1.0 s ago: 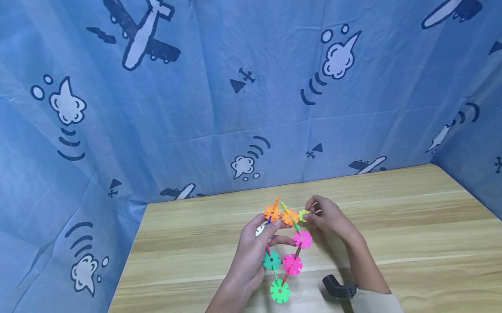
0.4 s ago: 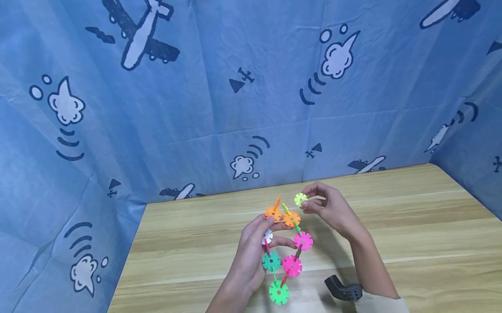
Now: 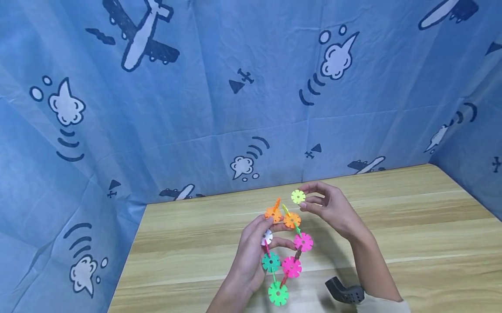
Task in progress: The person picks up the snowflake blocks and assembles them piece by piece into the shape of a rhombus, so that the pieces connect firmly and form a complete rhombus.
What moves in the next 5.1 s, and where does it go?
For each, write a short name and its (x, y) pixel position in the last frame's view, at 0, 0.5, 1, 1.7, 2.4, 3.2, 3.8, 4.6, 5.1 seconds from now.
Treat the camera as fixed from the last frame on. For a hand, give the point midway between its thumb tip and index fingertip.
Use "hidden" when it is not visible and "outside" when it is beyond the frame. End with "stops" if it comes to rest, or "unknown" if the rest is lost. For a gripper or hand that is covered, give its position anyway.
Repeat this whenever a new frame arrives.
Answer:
pale yellow snowflake block: (298, 197) (295, 194) (290, 195) (287, 198) (278, 193) (281, 195) (283, 197) stops
right hand: (307, 199) (304, 195) (300, 196) (295, 197) (295, 202) stops

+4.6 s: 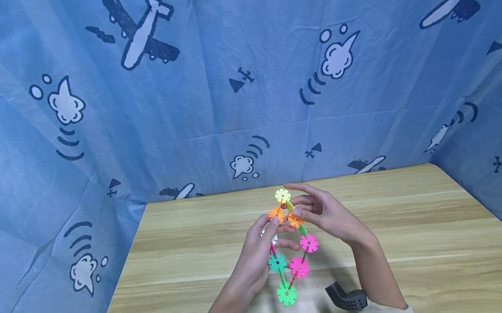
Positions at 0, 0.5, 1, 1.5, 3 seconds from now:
multicolored snowflake block assembly: (289, 251) (290, 253) (291, 255) (288, 251) (273, 227)
pale yellow snowflake block: (282, 196) (284, 197) (287, 198) (286, 198) (266, 190)
left hand: (293, 215) (294, 217) (295, 218) (293, 219) (274, 206)
right hand: (295, 201) (295, 202) (296, 201) (297, 201) (307, 201)

